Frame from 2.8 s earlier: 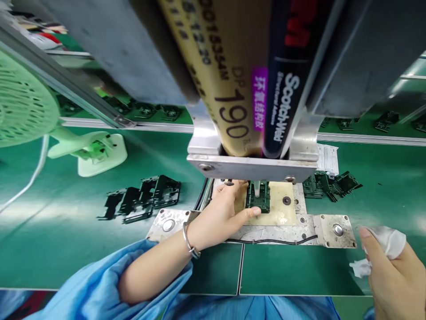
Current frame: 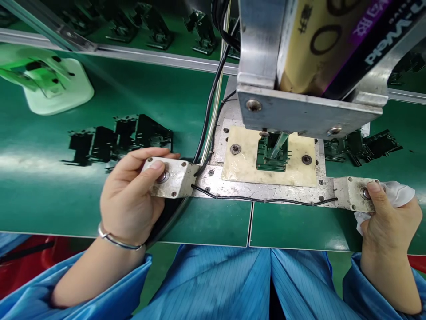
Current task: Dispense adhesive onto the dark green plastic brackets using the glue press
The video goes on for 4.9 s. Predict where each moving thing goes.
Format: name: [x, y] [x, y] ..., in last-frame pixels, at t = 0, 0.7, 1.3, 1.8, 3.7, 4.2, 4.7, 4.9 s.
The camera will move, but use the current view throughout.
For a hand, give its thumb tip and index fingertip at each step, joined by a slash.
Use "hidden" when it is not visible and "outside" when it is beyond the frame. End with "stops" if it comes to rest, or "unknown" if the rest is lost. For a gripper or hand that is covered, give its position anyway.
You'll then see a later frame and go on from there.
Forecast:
white wiping cloth: [395, 196] [389, 195] [384, 194] [379, 192] hidden hidden [399, 169] [334, 221]
dark green plastic bracket: hidden hidden hidden hidden hidden hidden [340, 175] [283, 213]
left hand: [167, 162]/[165, 151] [169, 159]/[167, 150] [166, 157]/[168, 151] [164, 162]/[158, 145] unknown
right hand: [366, 181]/[379, 190] [364, 181]/[372, 189] [359, 181]/[365, 185] [354, 182]/[359, 183] unknown

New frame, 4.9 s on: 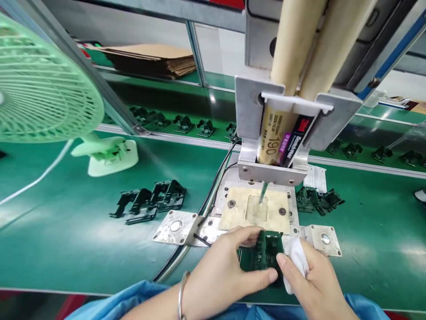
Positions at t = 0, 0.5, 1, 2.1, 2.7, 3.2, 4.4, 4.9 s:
white wiping cloth: [296, 258] [370, 259] [343, 243] [350, 241] [350, 241] [347, 242] hidden [347, 242]
dark green plastic bracket: [264, 255] [258, 209] stops
left hand: [272, 266]/[268, 234] [262, 216]/[256, 196] unknown
right hand: [282, 253]/[293, 276] [351, 241]/[355, 257] [324, 228]/[330, 237] [328, 229]/[342, 239] [328, 229]/[341, 238] [325, 230]/[334, 237] unknown

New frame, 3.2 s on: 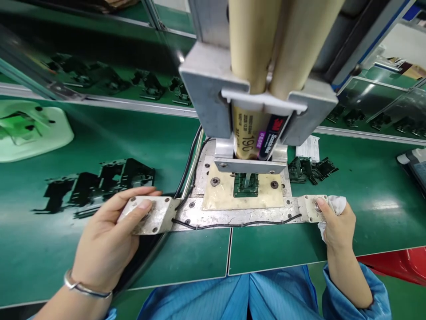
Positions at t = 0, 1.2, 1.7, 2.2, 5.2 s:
white wiping cloth: [336, 207] hidden [336, 207] [338, 208] [299, 231]
dark green plastic bracket: [246, 185] [246, 185] [246, 185] [246, 185] [258, 250]

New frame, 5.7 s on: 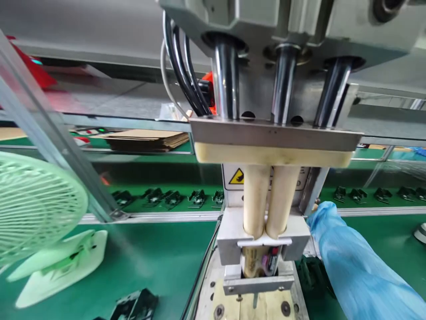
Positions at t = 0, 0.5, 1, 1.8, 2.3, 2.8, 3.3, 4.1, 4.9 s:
dark green plastic bracket: hidden hidden outside [258, 313] [264, 305] stops

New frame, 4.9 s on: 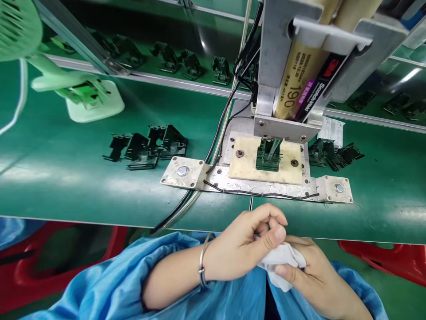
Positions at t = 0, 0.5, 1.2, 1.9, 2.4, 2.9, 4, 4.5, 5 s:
white wiping cloth: [282, 261] [293, 243] [354, 210] [373, 198] [317, 232] hidden hidden hidden [325, 190]
dark green plastic bracket: [268, 156] [268, 156] [268, 156] [269, 157] [273, 214] [283, 221] hidden hidden hidden
left hand: [289, 230]/[283, 233] [292, 219]/[279, 227] [269, 201]/[274, 193] [280, 159]/[268, 144] [290, 251]/[290, 193] [294, 273]/[303, 209] unknown

